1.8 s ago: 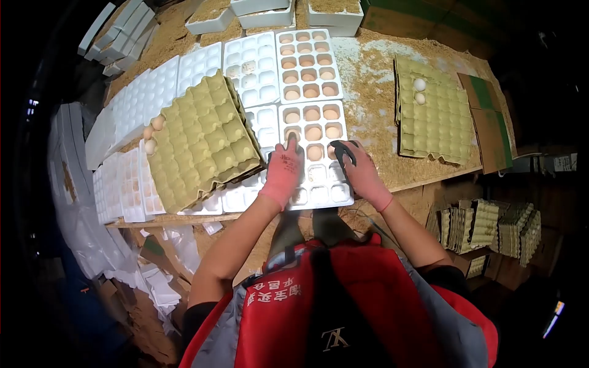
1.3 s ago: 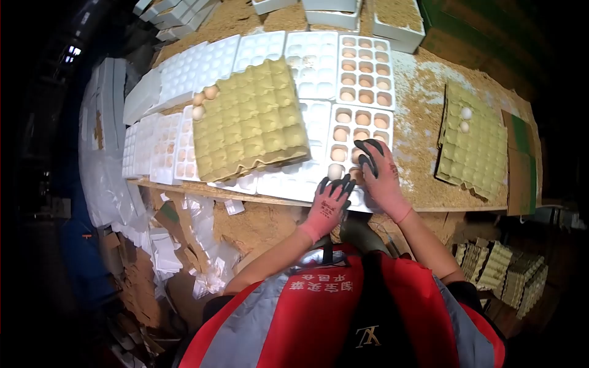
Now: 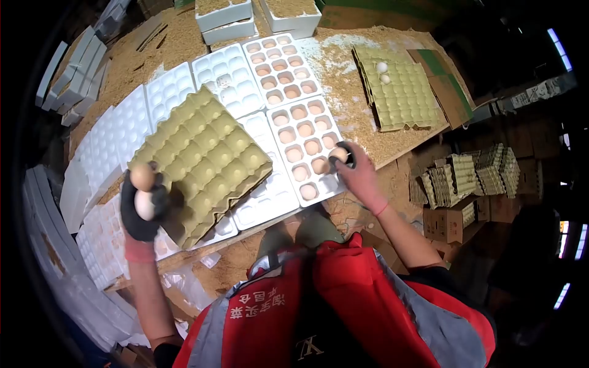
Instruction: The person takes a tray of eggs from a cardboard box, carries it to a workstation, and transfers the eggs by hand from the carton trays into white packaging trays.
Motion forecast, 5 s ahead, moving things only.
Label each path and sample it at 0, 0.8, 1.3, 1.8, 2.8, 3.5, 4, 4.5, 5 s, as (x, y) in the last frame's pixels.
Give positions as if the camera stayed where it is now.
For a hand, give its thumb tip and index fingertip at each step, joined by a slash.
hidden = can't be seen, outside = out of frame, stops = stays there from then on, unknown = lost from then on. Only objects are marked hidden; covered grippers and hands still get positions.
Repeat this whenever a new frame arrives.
yellow-green pulp egg tray: (202, 166) (202, 166) (232, 98) (433, 86) stops
yellow-green pulp egg tray: hidden hidden hidden (205, 159) (133, 219) stops
handful of eggs: hidden hidden hidden hidden hidden (127, 257) (124, 253) (130, 221) hidden
left hand: (126, 172)/(152, 164) (310, 199)/(301, 177) (187, 184)/(172, 166) (190, 210)/(176, 202) (109, 240)/(109, 233) (127, 256)/(132, 247) (129, 244)/(120, 227) (134, 228)/(128, 209) (173, 186)/(172, 173)
right hand: (335, 163)/(341, 146) (348, 146)/(343, 135) (338, 111)/(336, 94) (456, 111)/(459, 111) (154, 209)/(163, 198) (150, 244)/(150, 229) (152, 222)/(139, 209) (178, 160)/(179, 139) (181, 160)/(174, 145)

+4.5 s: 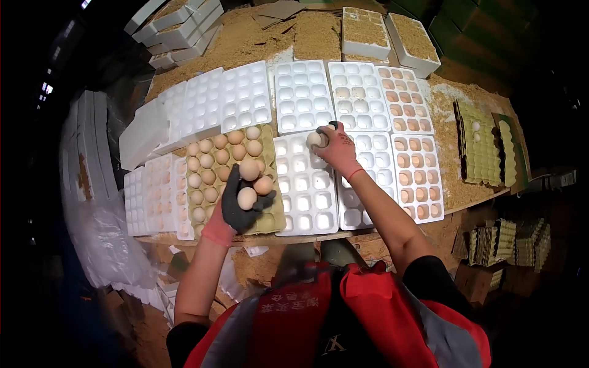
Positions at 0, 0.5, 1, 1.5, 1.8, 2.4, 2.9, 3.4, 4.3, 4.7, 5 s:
left hand: (257, 194)/(254, 173) (300, 169)/(302, 156) (332, 189)/(328, 175) (232, 175)/(228, 161) (235, 155)/(234, 144) (290, 190)/(292, 179) (259, 224)/(252, 210) (217, 233)/(211, 219) (218, 179)/(220, 167) (298, 235)/(300, 223) (299, 219)/(301, 206)
right hand: (316, 146)/(322, 129) (321, 149)/(318, 132) (323, 152)/(318, 136) (252, 154)/(251, 139) (272, 139)/(281, 129) (322, 161)/(323, 145) (260, 142)/(253, 127) (231, 140)/(233, 127) (319, 214)/(316, 205) (332, 228)/(326, 214) (329, 219)/(325, 206)

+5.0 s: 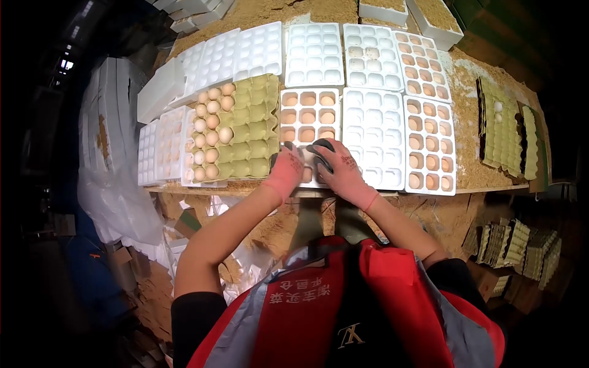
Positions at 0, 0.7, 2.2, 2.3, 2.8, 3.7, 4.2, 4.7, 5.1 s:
left hand: (295, 168)/(300, 156) (275, 188)/(285, 173) (210, 185)/(208, 168) (201, 181)/(196, 168) (191, 182)/(187, 166) (300, 148)/(305, 137) (369, 100)/(370, 85) (201, 133)/(196, 119) (194, 113)/(192, 107)
right hand: (321, 165)/(318, 149) (290, 154)/(285, 141) (217, 140)/(214, 125) (208, 139)/(213, 126) (209, 141)/(204, 130) (369, 116)/(370, 104) (397, 124)/(396, 110) (231, 111)/(226, 101) (216, 86)/(222, 82)

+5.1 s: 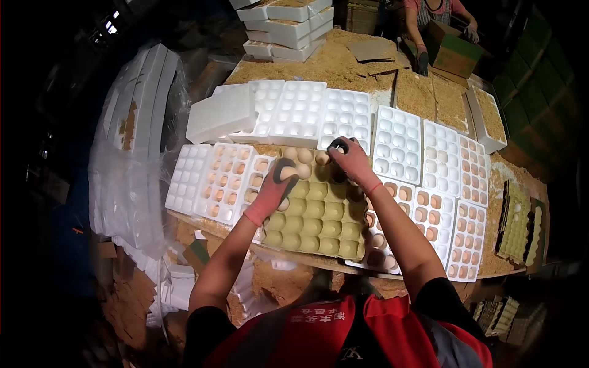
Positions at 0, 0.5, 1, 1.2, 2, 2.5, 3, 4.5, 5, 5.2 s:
yellow-green pulp egg tray: (315, 202) (315, 202) (315, 202) (315, 202) (315, 202) (315, 202) (315, 202) (305, 190) (214, 185) (214, 185)
handful of eggs: (291, 173) (269, 150) (309, 141) (394, 205) hidden hidden hidden hidden hidden hidden
left hand: (303, 180)/(296, 169) (274, 155)/(279, 143) (306, 142)/(306, 142) (392, 199)/(391, 203) (419, 273)/(425, 262) (279, 215)/(283, 200) (281, 177)/(283, 164) (256, 219)/(248, 215) (290, 237)/(282, 220) (331, 252)/(339, 235)
right hand: (328, 158)/(331, 153) (305, 159)/(306, 143) (449, 209)/(458, 203) (450, 223)/(454, 213) (454, 238)/(459, 226) (332, 219)/(327, 209) (321, 203)/(323, 198) (371, 243)/(378, 215) (364, 238)/(369, 223) (367, 228)/(364, 216)

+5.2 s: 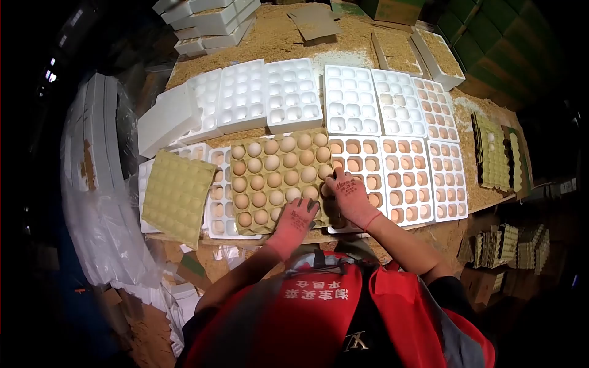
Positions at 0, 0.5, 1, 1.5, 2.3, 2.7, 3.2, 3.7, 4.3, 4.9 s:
white foam egg tray: (436, 109) (436, 109) (436, 109) (436, 109) (436, 109) (436, 109) (452, 113) (475, 131) (487, 130) (481, 128)
handful of eggs: hidden hidden (376, 148) (442, 144) (436, 145) (436, 140) (420, 142) (465, 126) (489, 118) (473, 125)
cracked egg: hidden hidden (444, 119) (444, 119) (481, 132) (503, 160) stops
left hand: (310, 225)/(313, 206) (312, 203)/(314, 188) (375, 144)/(385, 145) (442, 139)/(443, 140) (435, 135)/(436, 143) (434, 127)/(439, 137) (421, 139)/(421, 141) (466, 113)/(466, 122) (493, 111)/(490, 119) (477, 118)/(473, 122)
right hand: (339, 191)/(332, 179) (336, 169)/(337, 155) (467, 144)/(463, 136) (455, 130)/(454, 116) (487, 131)/(483, 127) (474, 131)/(476, 131) (474, 125)/(476, 129) (490, 159)/(486, 160) (493, 158)/(488, 158) (497, 158)/(492, 160)

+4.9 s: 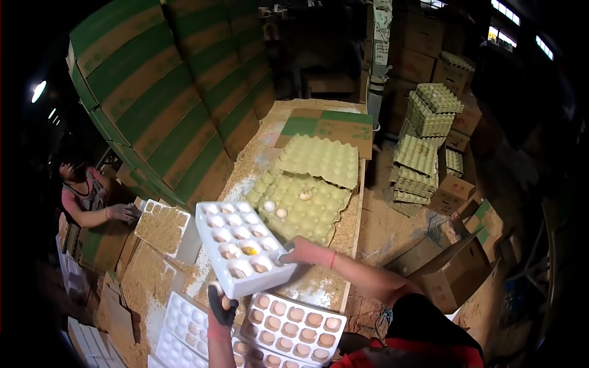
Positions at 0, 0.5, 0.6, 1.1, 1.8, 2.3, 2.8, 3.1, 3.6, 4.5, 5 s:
white foam egg tray: (243, 245) (215, 293) (210, 295) stops
handful of eggs: (223, 295) (222, 359) (223, 363) (213, 366) (209, 352) (206, 342) (214, 363) hidden hidden hidden hidden
left hand: (213, 290)/(222, 283) (215, 359)/(221, 354) (219, 360)/(224, 355) (208, 363)/(214, 360) (191, 334)/(184, 326) (201, 337)/(199, 329) (210, 357)/(208, 350) (201, 367)/(207, 358) outside outside outside
right hand: (280, 261)/(284, 259) (234, 286)/(240, 279) (230, 289)/(235, 280) (192, 326)/(187, 321) (223, 301)/(214, 290) (240, 264)/(233, 253) (213, 304)/(206, 288) (195, 348)/(183, 341) outside outside outside

